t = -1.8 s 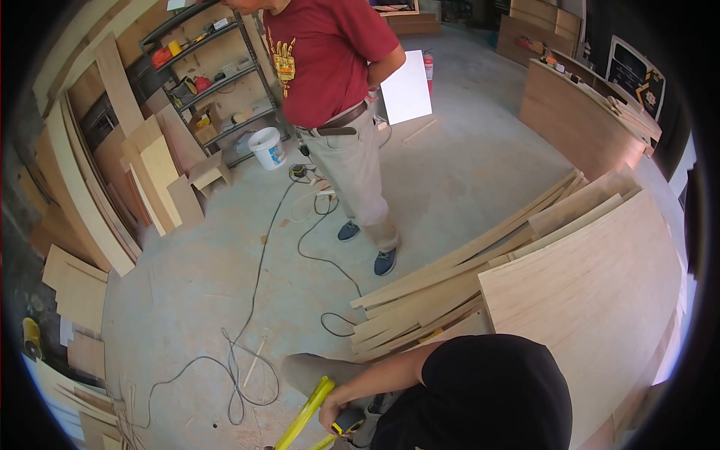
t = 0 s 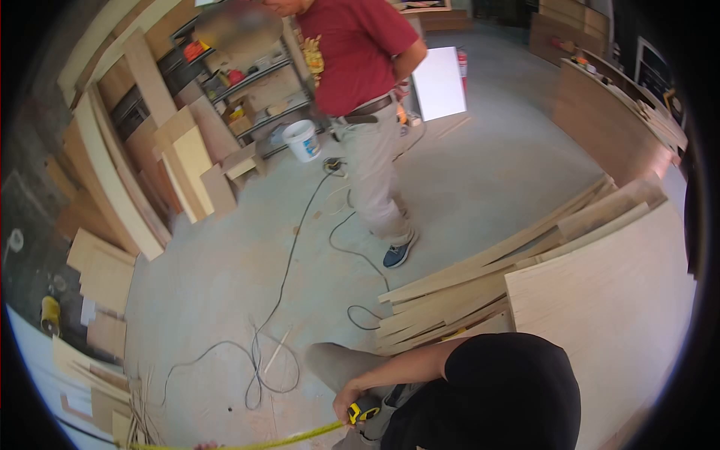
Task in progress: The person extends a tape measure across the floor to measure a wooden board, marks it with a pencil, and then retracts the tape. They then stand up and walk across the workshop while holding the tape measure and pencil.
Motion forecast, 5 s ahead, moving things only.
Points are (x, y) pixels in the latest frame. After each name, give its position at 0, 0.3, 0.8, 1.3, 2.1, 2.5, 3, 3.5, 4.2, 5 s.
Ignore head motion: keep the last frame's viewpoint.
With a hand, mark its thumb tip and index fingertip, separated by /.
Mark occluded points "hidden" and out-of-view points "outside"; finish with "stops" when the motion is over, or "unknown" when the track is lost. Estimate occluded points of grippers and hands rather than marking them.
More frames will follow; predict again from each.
yellow and black tape measure: (361, 412) (353, 414) (352, 427) (345, 449) (340, 412) (335, 438) (338, 443) (345, 431) (345, 433) (355, 421)
left hand: (196, 447)/(200, 443) (281, 408)/(292, 407) outside unknown
right hand: (346, 424)/(355, 427) (334, 420)/(342, 424) (349, 432)/(358, 430) outside (324, 415)/(331, 418) (320, 424)/(327, 427) (309, 429)/(314, 432) (302, 413)/(311, 414) (310, 418)/(314, 419) (317, 406)/(325, 408)

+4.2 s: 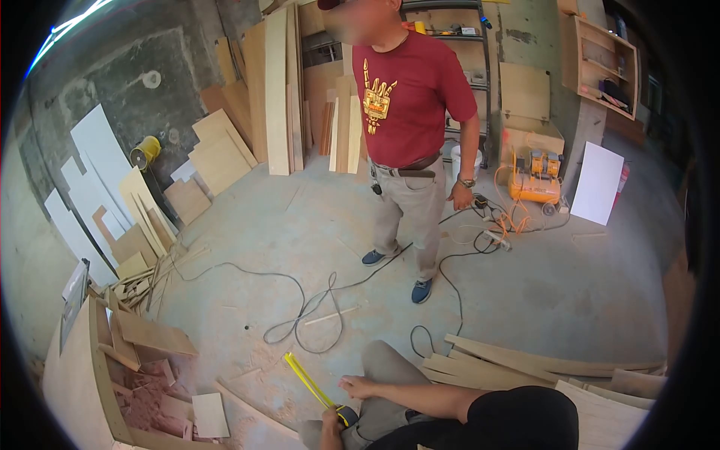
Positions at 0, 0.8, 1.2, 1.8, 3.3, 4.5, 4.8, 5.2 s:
yellow and black tape measure: (345, 416) (371, 412) (360, 413) stops
left hand: (338, 405)/(341, 405) (359, 389)/(369, 393) (350, 389)/(360, 397) (350, 391)/(359, 398) (353, 395)/(360, 403) (356, 395)/(362, 399) stops
right hand: (341, 385)/(341, 388) (355, 380)/(358, 386) (346, 381)/(349, 388) (346, 385)/(350, 392) (346, 387)/(351, 391) (353, 394)/(348, 393) (351, 391)/(346, 390) (348, 389)/(347, 390)

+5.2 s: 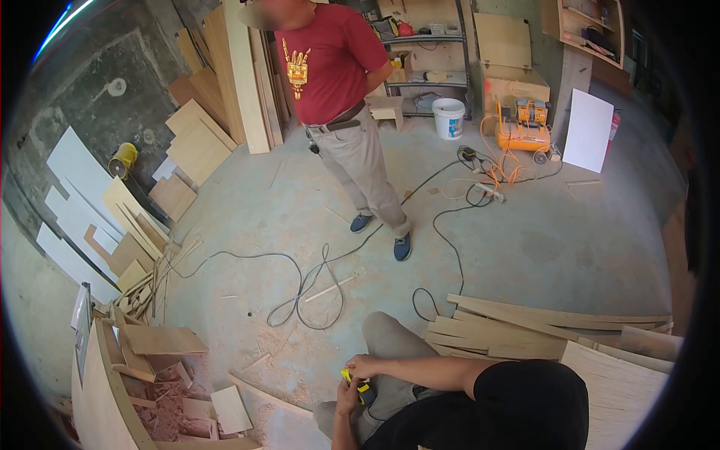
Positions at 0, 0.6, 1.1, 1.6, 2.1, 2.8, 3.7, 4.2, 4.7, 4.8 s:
yellow and black tape measure: (364, 393) (365, 393) (364, 392) (365, 391) (362, 392) (361, 395) (356, 393) (350, 392) (358, 414) (348, 406)
left hand: (356, 376)/(362, 375) (350, 376)/(361, 377) (351, 379)/(358, 379) (358, 374)/(362, 375) (357, 378)/(360, 378) (350, 382)/(355, 383) (342, 380)/(350, 380) (340, 381)/(348, 382) (343, 403)/(355, 409) (326, 393)/(338, 400)
right hand: (348, 371)/(347, 371) (351, 372)/(346, 375) (348, 371)/(344, 372) (347, 367)/(343, 367) (344, 371)/(339, 371) (342, 378)/(341, 374) (336, 380)/(338, 374) (330, 380)/(335, 379) (332, 390)/(338, 399) (332, 381)/(338, 391)

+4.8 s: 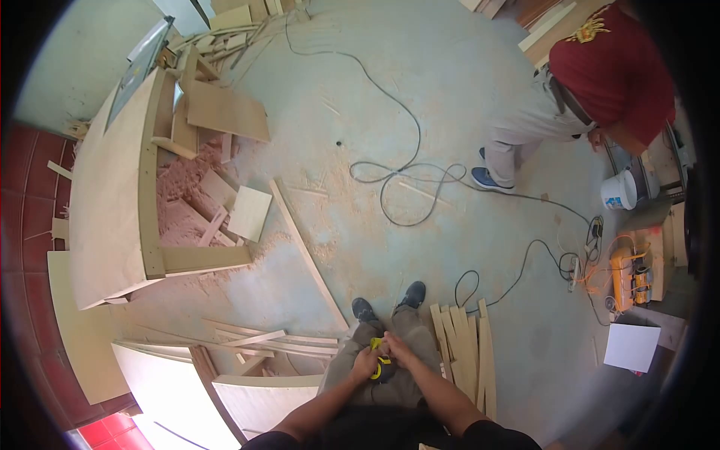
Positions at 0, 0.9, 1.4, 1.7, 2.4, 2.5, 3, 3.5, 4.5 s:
yellow and black tape measure: (381, 367) hidden hidden hidden hidden hidden hidden hidden (278, 59)
left hand: (379, 350)/(378, 354) (332, 370)/(332, 374) (323, 335)/(321, 338) (295, 314)/(294, 318) (273, 260)/(275, 267) (275, 248)/(276, 254) (284, 180)/(284, 187) (288, 124)/(287, 131) (280, 47)/(277, 61)
right hand: (386, 334)/(381, 341) (480, 353)/(480, 353) (469, 300)/(467, 303) (452, 288)/(455, 290) (355, 160)/(362, 165) (349, 153)/(357, 158) (371, 78)/(379, 85) (402, 90)/(407, 96) (337, 10)/(343, 16)

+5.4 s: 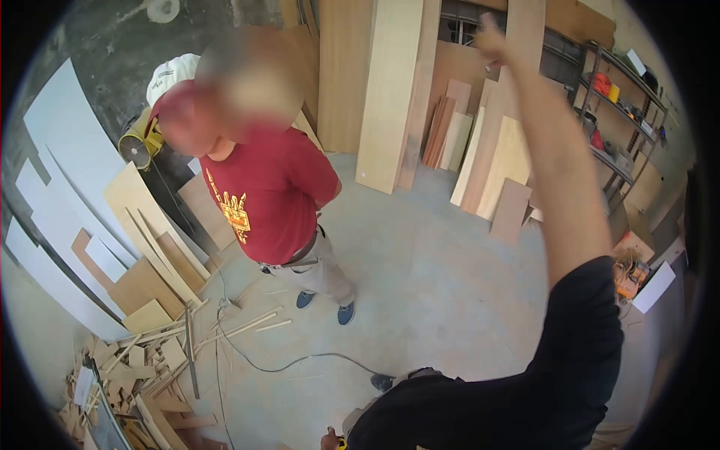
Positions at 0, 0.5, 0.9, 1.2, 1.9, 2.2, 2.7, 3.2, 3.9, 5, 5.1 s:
yellow and black tape measure: (340, 443) (334, 440) (339, 444) outside (318, 441) (322, 440) outside outside (329, 449) outside (324, 440)
left hand: (336, 423)/(335, 436) (326, 421)/(329, 433) (336, 431)/(333, 432) (335, 447)/outside (315, 428)/(314, 428) (320, 428)/(320, 424) (320, 444)/(312, 448) (330, 417)/(319, 419) (351, 447)/(338, 438) outside/(337, 449) outside/(334, 438)
right hand: (481, 46)/(485, 34) (589, 75)/(591, 65) (422, 42)/(406, 7) (429, 222)/(430, 220) (440, 370)/(442, 370) (378, 431)/(384, 427) (431, 440)/(436, 441) (414, 440)/(417, 437) outside outside outside

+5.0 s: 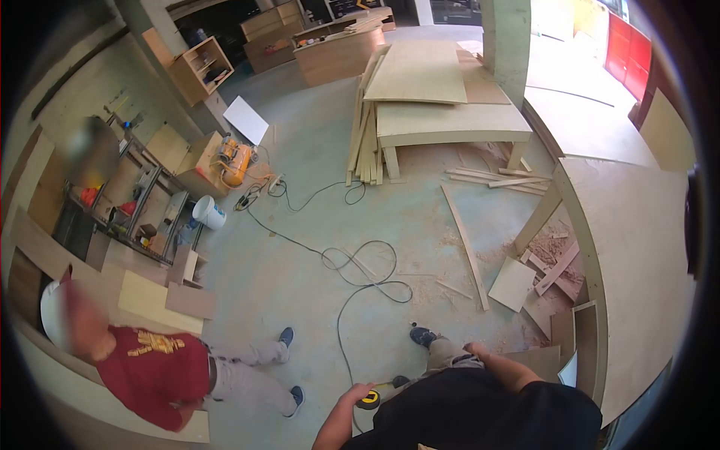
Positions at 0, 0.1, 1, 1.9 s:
yellow and black tape measure: (368, 399) (369, 404) (385, 412) (482, 309)
left hand: (372, 383)/(366, 392) (368, 387)/(366, 396) (382, 393)/(380, 402) (497, 286)/(489, 275)
right hand: (461, 352)/(463, 353) (469, 362)/(472, 361) (458, 364)/(459, 362) (506, 295)/(499, 298)

